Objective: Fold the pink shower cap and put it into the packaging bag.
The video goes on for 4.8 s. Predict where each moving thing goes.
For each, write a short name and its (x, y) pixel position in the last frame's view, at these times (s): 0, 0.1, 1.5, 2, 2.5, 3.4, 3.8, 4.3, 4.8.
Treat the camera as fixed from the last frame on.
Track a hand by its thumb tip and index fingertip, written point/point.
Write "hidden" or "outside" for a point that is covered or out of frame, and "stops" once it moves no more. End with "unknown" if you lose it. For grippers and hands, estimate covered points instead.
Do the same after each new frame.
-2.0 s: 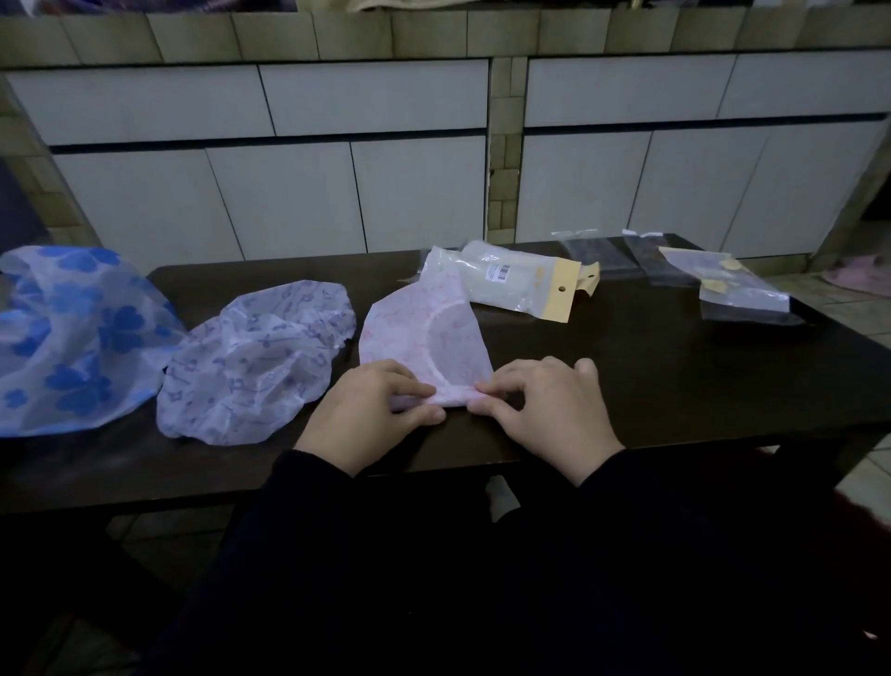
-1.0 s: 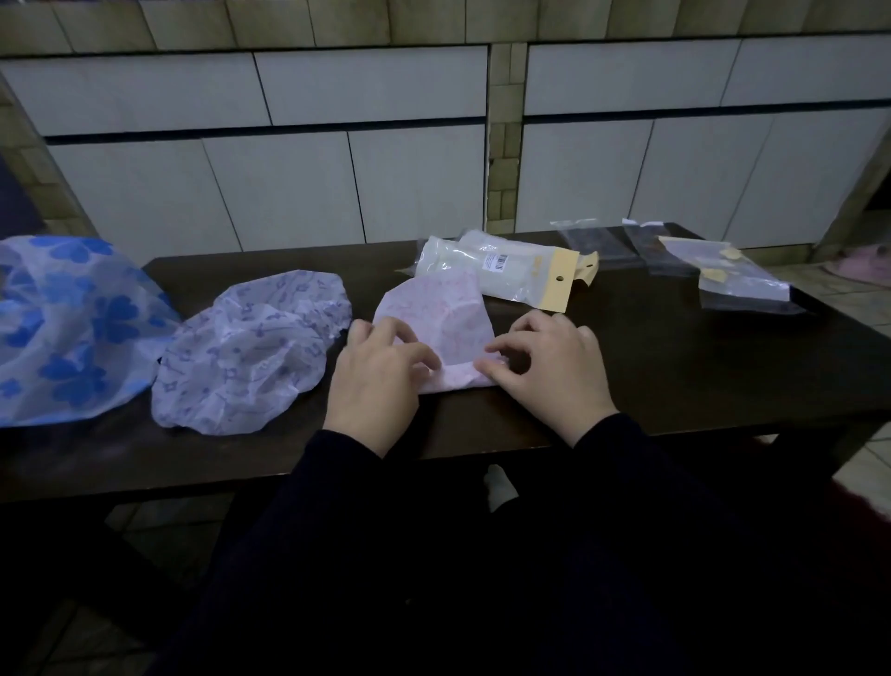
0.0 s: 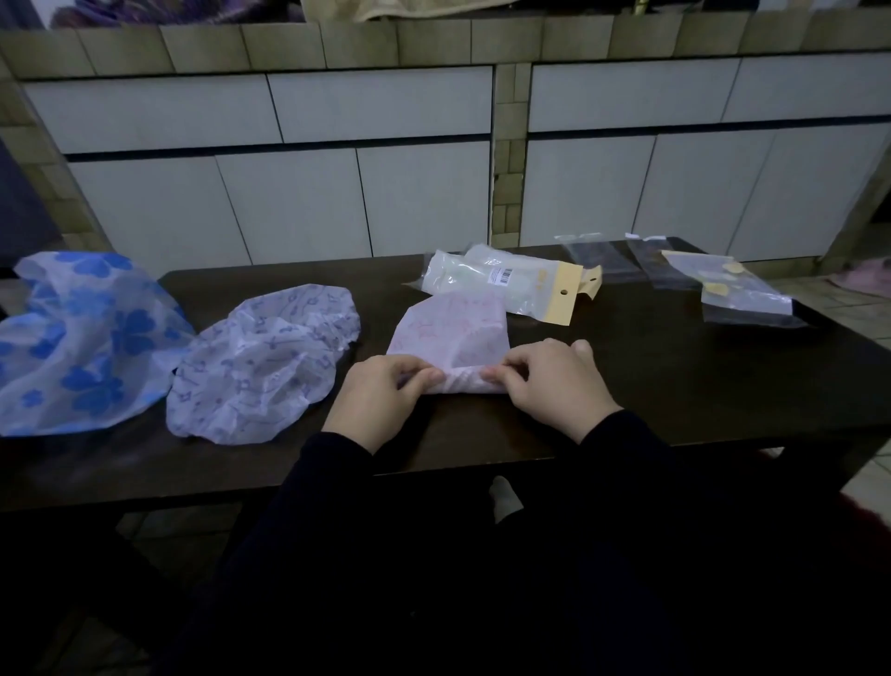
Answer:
pink shower cap: (452, 342) (456, 348) (463, 346) (469, 348) (478, 347) (479, 339) stops
left hand: (438, 369)/(438, 376) (439, 366)/(435, 377) (447, 370)/(438, 370) (444, 358)/(428, 372) (446, 358)/(462, 354) (457, 355)/(458, 351) (461, 336)/(449, 336) (469, 345)/(460, 346) (464, 345)/(463, 340)
right hand: (484, 356)/(503, 385) (486, 355)/(507, 388) (494, 362)/(501, 372) (505, 347)/(512, 361) (516, 356)/(491, 348) (501, 347)/(502, 349) (507, 335)/(516, 342) (503, 336)/(498, 337) (509, 342)/(503, 340)

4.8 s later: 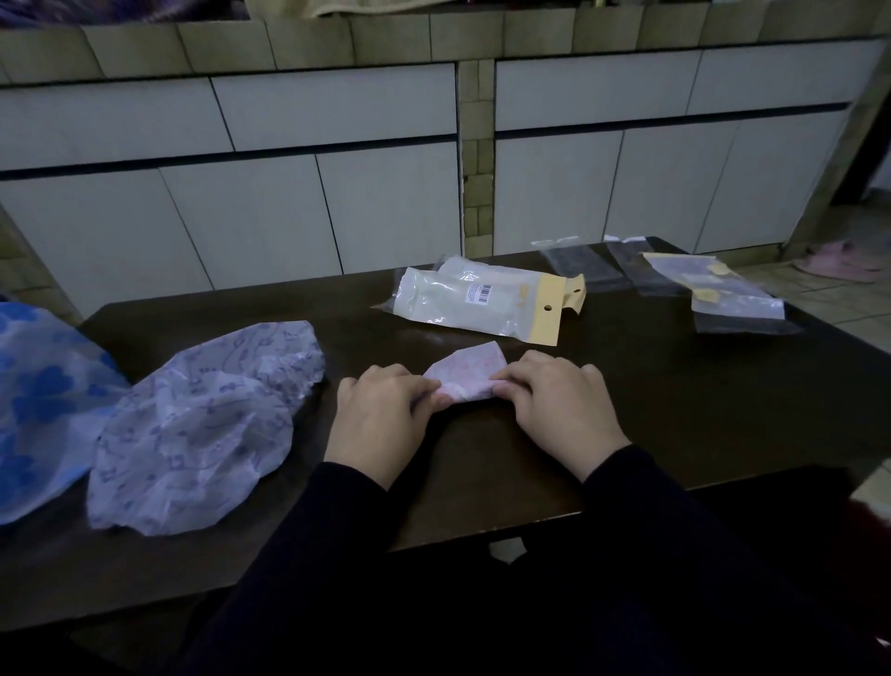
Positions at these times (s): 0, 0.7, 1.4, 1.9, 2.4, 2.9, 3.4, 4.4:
pink shower cap: (465, 374) (467, 372) (475, 380) (478, 377) (466, 384) (475, 389) (585, 327) (632, 287)
white packaging bag with yellow header: (717, 289) (717, 289) (717, 289) (717, 289) (717, 289) (717, 289) (717, 289) (676, 252)
left hand: (444, 382)/(442, 374) (439, 357)/(449, 353) (458, 370)/(455, 364) (456, 352)/(458, 360) (467, 385)/(452, 370) (474, 399)/(465, 384) (578, 327)/(564, 314) (625, 289)/(609, 280)
right hand: (494, 374)/(487, 370) (498, 343)/(495, 339) (495, 363)/(498, 360) (495, 344)/(494, 344) (477, 376)/(474, 360) (498, 385)/(482, 374) (652, 316)/(655, 294) (755, 262)/(755, 248)

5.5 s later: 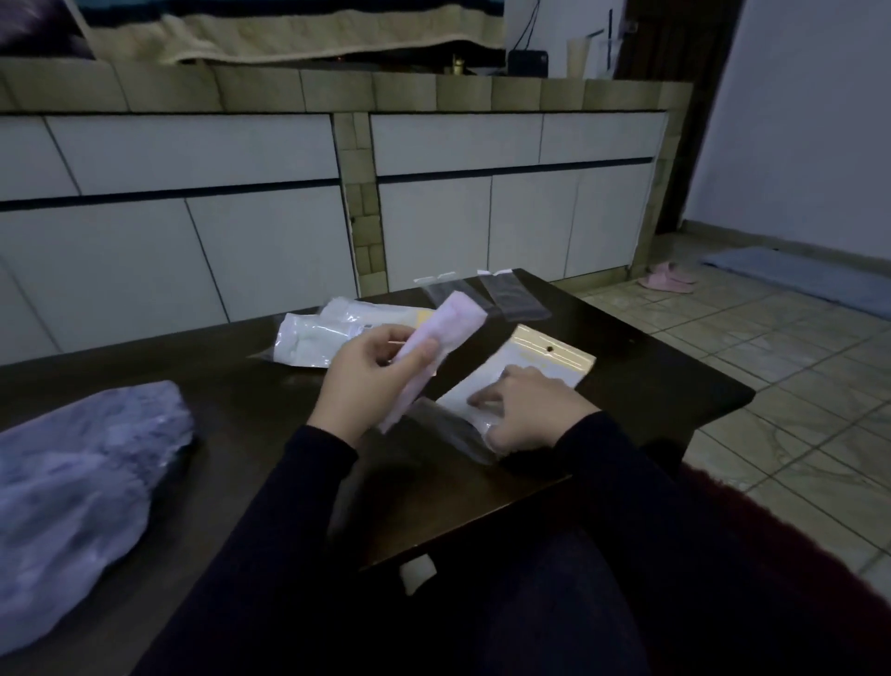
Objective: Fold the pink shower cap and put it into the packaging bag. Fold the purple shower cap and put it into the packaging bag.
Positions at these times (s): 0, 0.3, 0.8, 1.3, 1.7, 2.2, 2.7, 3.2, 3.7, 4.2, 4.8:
pink shower cap: (432, 348) (400, 423) (404, 424) (411, 410) (394, 404) (396, 400) (415, 403) hidden hidden hidden hidden
white packaging bag with yellow header: (512, 383) (531, 401) (517, 401) (513, 401) (516, 399) (510, 399) (511, 399) (502, 404) (485, 400) (318, 320) (275, 352)
left hand: (436, 339)/(431, 335) (416, 415)/(406, 413) (399, 423)/(384, 424) (427, 417)/(424, 399) (380, 401)/(377, 393) (385, 399)/(372, 389) (406, 399)/(415, 390) (400, 401)/(399, 392) (315, 419)/(285, 406) (313, 417)/(283, 401) (312, 420)/(285, 397)
right hand: (480, 432)/(463, 392) (454, 429)/(445, 401) (467, 394)/(454, 383) (455, 420)/(442, 395) (448, 408)/(442, 376) (448, 405)/(445, 365) (460, 391)/(452, 360) (452, 393)/(448, 368) (439, 386)/(439, 358) (277, 316)/(279, 302) (227, 362)/(236, 334)

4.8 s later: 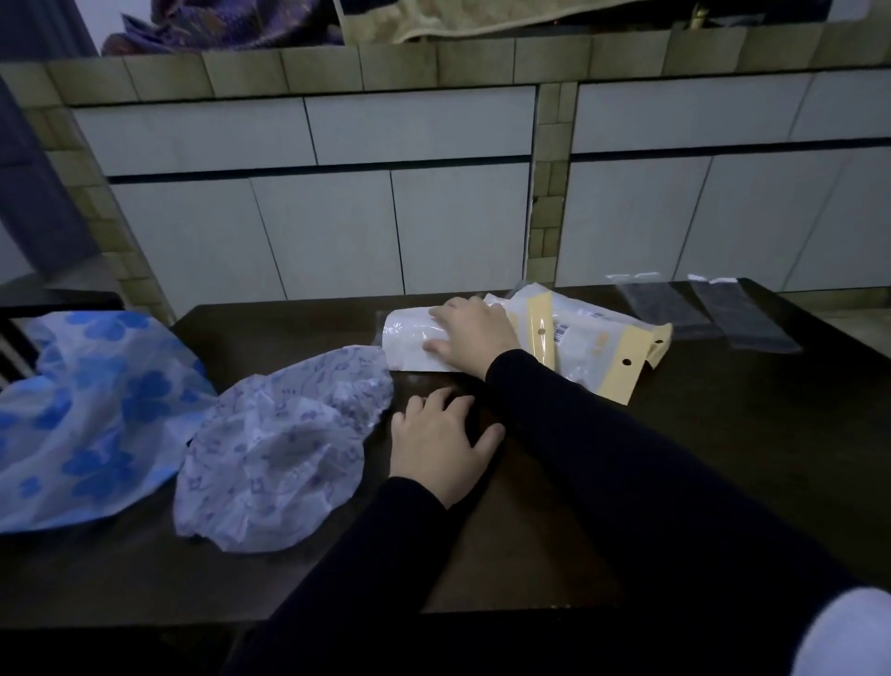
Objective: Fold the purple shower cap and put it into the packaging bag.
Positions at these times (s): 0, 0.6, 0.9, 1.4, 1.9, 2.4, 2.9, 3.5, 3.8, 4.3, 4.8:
white packaging bag with yellow header: (466, 336) (464, 327) (464, 327) (464, 327) (464, 327) (464, 327) (464, 327) (464, 346) (452, 341) (436, 322) (436, 322)
purple patterned shower cap: (278, 449) (266, 445) (285, 439) (421, 384) (426, 419) (433, 441) (422, 452) (398, 460) (398, 460) (398, 460) (390, 477)
left hand: (500, 417)/(472, 385) (368, 406)/(318, 366) (336, 409)/(325, 367) (405, 359)/(375, 346) (364, 327)/(349, 385) (379, 373)/(376, 343) (348, 371)/(339, 358) (490, 327)/(486, 297) (473, 335)/(469, 323) (420, 309)/(425, 307) (380, 352)/(340, 380)
right hand: (424, 337)/(433, 310) (366, 406)/(351, 378) (357, 423)/(349, 395) (459, 302)/(459, 325) (491, 360)/(485, 362) (434, 355)/(417, 347) (479, 346)/(465, 342) (556, 337)/(551, 311) (557, 331)/(556, 315) (460, 335)/(467, 344) (458, 367)/(449, 376)

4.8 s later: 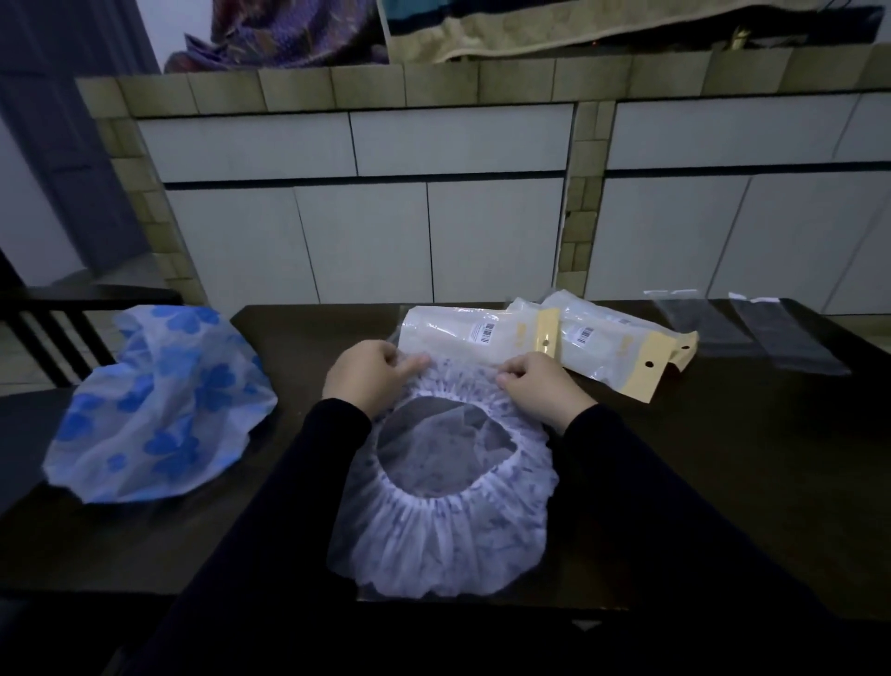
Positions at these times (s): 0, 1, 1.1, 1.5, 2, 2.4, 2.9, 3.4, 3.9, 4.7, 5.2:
purple patterned shower cap: (445, 474) (489, 471) (495, 479) (482, 462) (470, 459) (476, 462) (489, 472) (475, 476) (481, 477) (451, 473) (455, 469)
left hand: (428, 356)/(390, 382) (479, 336)/(470, 315) (500, 349)/(486, 356) (435, 346)/(446, 341) (430, 333)/(437, 334) (449, 330)/(451, 295) (440, 343)/(433, 357) (477, 342)/(459, 368) (421, 342)/(432, 318) (415, 365)/(386, 336) (441, 425)/(420, 388)
right hand: (501, 374)/(491, 383) (496, 349)/(506, 370) (508, 347)/(511, 371) (508, 362)/(518, 369) (505, 382)/(532, 403) (492, 357)/(496, 367) (525, 345)/(543, 375) (503, 356)/(491, 350) (506, 359)/(508, 356) (486, 401)/(486, 376) (462, 427)/(471, 389)

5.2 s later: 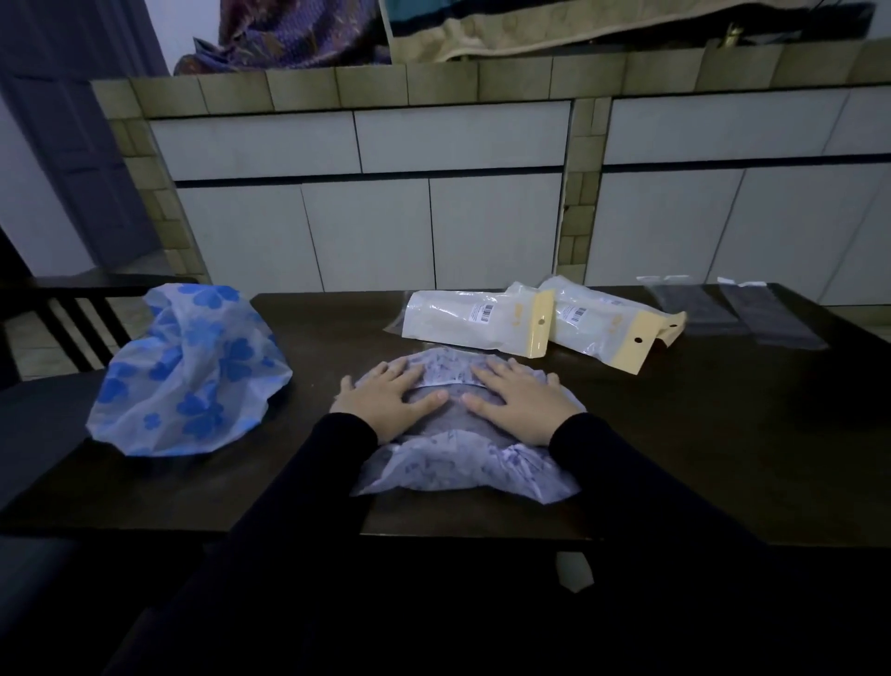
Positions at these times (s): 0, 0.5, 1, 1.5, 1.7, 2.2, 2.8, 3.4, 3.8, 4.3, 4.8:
purple patterned shower cap: (457, 422) (456, 430) (458, 433) (460, 429) (464, 425) (462, 410) (464, 407) (455, 396) stops
left hand: (445, 392)/(425, 362) (469, 437)/(432, 387) (470, 468)/(427, 370) (444, 465)/(431, 422) (434, 464)/(404, 459) (424, 478)/(418, 449) (396, 381)/(371, 413) (387, 370)/(382, 349) (413, 378)/(407, 384) (404, 368)/(388, 373) (436, 378)/(433, 386)
right hand: (464, 394)/(473, 362) (465, 438)/(472, 395) (465, 450)/(457, 408) (498, 467)/(488, 417) (518, 467)/(521, 448) (517, 442)/(517, 435) (528, 380)/(543, 393) (509, 353)/(517, 322) (471, 359)/(477, 362) (469, 354)/(472, 351) (450, 358)/(448, 359)

